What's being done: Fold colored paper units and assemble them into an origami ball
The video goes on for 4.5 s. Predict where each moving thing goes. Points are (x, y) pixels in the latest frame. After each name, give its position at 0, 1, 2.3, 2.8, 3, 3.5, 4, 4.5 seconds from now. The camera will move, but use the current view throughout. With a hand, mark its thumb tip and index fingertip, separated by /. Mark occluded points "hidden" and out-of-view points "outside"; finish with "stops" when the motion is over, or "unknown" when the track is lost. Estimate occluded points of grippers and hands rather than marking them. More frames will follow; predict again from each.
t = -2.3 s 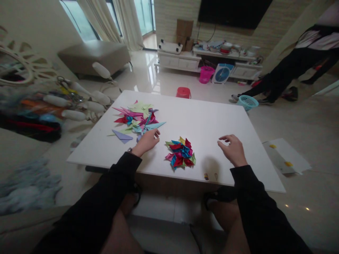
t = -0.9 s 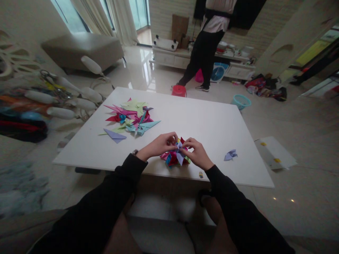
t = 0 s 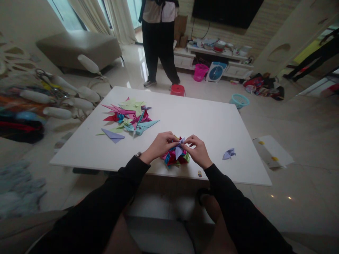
lavender paper crane: (179, 149) (228, 150) (233, 156) stops
light blue paper crane: (131, 128) (131, 128) (131, 128) (131, 128) (139, 129) (169, 135) (180, 141) (181, 141)
left hand: (179, 144)/(180, 144) (176, 147)/(180, 140) (151, 143)/(151, 139) (142, 139)/(141, 134) unknown
right hand: (180, 143)/(182, 145) (230, 147)/(230, 148) (234, 150)/(238, 147) (217, 147)/(219, 145) (215, 147)/(217, 145) (199, 142)/(198, 146) (182, 146)/(182, 149) (181, 148)/(181, 149)

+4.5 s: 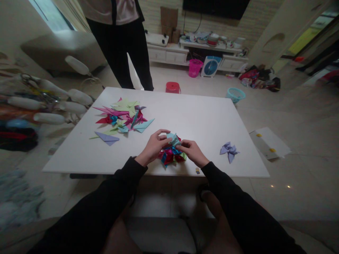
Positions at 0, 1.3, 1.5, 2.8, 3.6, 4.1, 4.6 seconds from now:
light blue paper crane: (173, 140) (214, 139) (241, 145) (232, 156) (237, 160) stops
light blue paper crane: (123, 128) (123, 128) (123, 128) (123, 128) (147, 122) (187, 138) (184, 144)
left hand: (174, 139)/(170, 133) (175, 141)/(173, 138) (175, 142)/(174, 139) (151, 136)/(150, 135) (151, 138)/(150, 127) (175, 158)/(185, 147) (176, 148)/(177, 141)
right hand: (175, 147)/(176, 148) (214, 139)/(216, 140) (242, 146)/(243, 145) (226, 146)/(229, 142) (203, 143)/(204, 141) (189, 139)/(190, 140) (187, 142)/(188, 143)

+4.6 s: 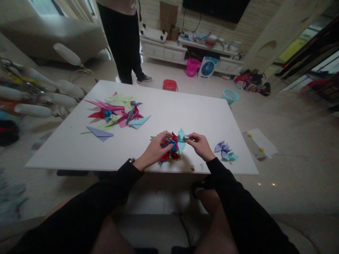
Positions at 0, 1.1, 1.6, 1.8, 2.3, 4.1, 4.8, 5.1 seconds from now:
light blue paper crane: (181, 140) (174, 148) (189, 139) (208, 142) (217, 149) (221, 152) stops
light green paper crane: (114, 119) (114, 119) (114, 119) (114, 119) (114, 119) hidden (168, 135) (171, 140)
right hand: (184, 139)/(184, 140) (177, 146)/(177, 145) (193, 141)/(191, 140) (212, 144)/(211, 144) (225, 153)/(220, 152) (190, 142)/(187, 142) (175, 131)/(174, 128) (173, 136)/(173, 132)

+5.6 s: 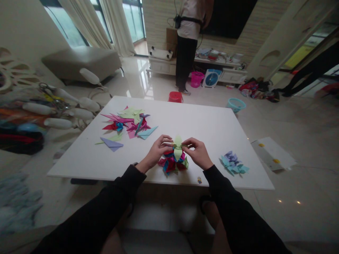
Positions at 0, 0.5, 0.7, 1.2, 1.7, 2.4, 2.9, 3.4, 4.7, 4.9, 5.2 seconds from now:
light green paper crane: (177, 147) (177, 148) (177, 149) (177, 148) (177, 150) (177, 149) (176, 149) (178, 152) (219, 152) (219, 153) (218, 156)
left hand: (173, 149)/(171, 140) (178, 152)/(177, 145) (178, 153)/(177, 145) (178, 153)/(177, 146) (179, 154)/(178, 149) (179, 154)/(177, 147) (177, 154)/(173, 139) (173, 157)/(176, 144) (175, 155)/(173, 146) (172, 154)/(171, 147) (160, 149)/(161, 144)
right hand: (183, 147)/(182, 146) (181, 149)/(181, 146) (181, 150)/(181, 146) (178, 153)/(178, 147) (180, 153)/(179, 151) (179, 153)/(179, 149) (183, 150)/(181, 150) (184, 151)/(183, 151) (225, 151)/(224, 151) (224, 151)/(225, 149) (215, 146)/(216, 144)

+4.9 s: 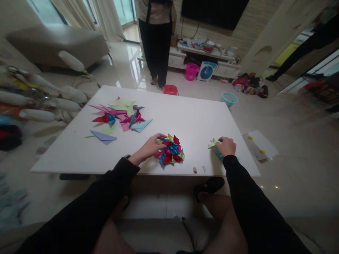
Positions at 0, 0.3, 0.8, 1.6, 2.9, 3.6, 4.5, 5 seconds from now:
magenta paper crane: (126, 120) (126, 120) (126, 120) hidden (176, 140) (188, 139) hidden hidden
left hand: (168, 146)/(167, 139) (156, 141)/(156, 136) (131, 127)/(127, 126) unknown
right hand: (217, 143)/(218, 141) (210, 138)/(210, 136) (198, 136)/(198, 136) (199, 138)/(199, 139) (183, 138)/(178, 134) (193, 137)/(191, 138) unknown

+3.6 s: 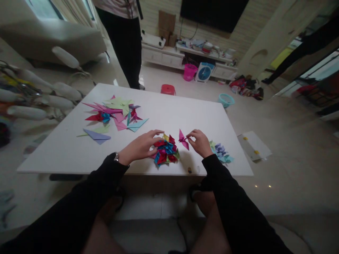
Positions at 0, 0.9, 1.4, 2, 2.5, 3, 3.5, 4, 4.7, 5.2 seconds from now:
magenta paper crane: (183, 140) hidden hidden (230, 154) stops
narrow blue paper airplane: (129, 118) (129, 118) (129, 118) (129, 117) (146, 116) (172, 141) (171, 134) (169, 108) (166, 115) (166, 115)
left hand: (158, 148)/(166, 142) (157, 150)/(163, 145) (135, 133)/(135, 126) (134, 128)/(131, 121) (141, 125)/(142, 118) (160, 146)/(168, 141) (158, 137)/(163, 137) (153, 138)/(158, 138) (144, 135)/(150, 134) (144, 134)/(149, 133)

